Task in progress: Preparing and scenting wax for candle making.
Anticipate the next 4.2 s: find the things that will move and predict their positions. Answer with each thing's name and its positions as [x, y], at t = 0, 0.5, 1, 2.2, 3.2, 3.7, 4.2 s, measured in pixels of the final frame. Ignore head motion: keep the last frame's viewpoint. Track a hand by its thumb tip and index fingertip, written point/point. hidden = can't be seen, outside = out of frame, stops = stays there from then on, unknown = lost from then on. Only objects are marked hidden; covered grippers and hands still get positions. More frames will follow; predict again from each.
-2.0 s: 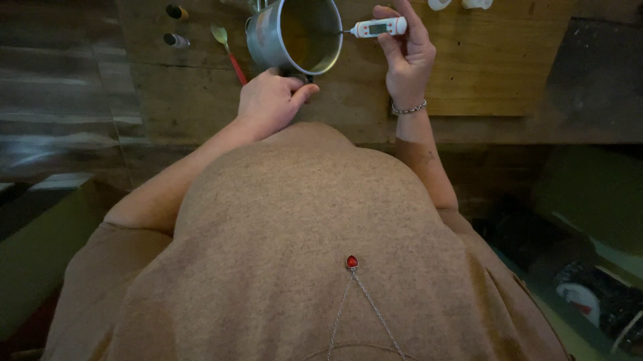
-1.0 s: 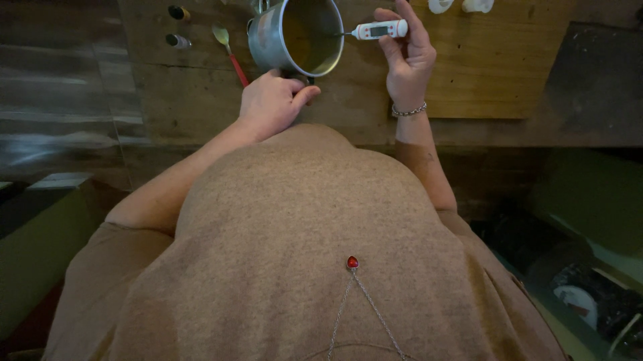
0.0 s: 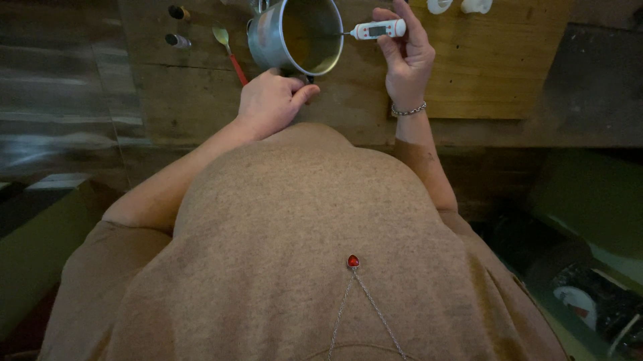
left hand: [317, 90]/[301, 102] [316, 89]/[303, 99] [317, 91]/[302, 104] [317, 90]/[303, 104] [317, 90]/[302, 102] [313, 89]/[304, 100] [311, 87]/[304, 88]
right hand: [380, 37]/[397, 2] [380, 36]/[400, 1] [381, 36]/[400, 1] [381, 36]/[399, 2] [380, 36]/[400, 1] [383, 34]/outside [382, 37]/[395, 22]

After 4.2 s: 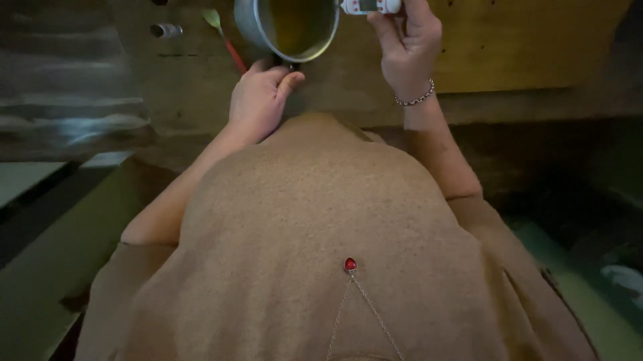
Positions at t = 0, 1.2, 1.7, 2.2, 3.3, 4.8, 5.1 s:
metal wax pouring pot: [287, 22] [289, 22] [293, 21] [282, 18] [274, 7] outside [357, 26]
white digital probe thermometer: [370, 5] outside [398, 30] [404, 20] [457, 23] hidden hidden
left hand: [300, 78]/[295, 78] [296, 72]/[293, 73] [294, 69]/[288, 76] [289, 67]/[284, 71] [276, 55]/[273, 68] [316, 78]/[307, 60] [283, 71]/[269, 49]
right hand: [373, 14]/outside outside [390, 34]/outside [391, 26]/outside [465, 34]/[482, 10] [342, 53]/[333, 56] [376, 78]/[369, 86]

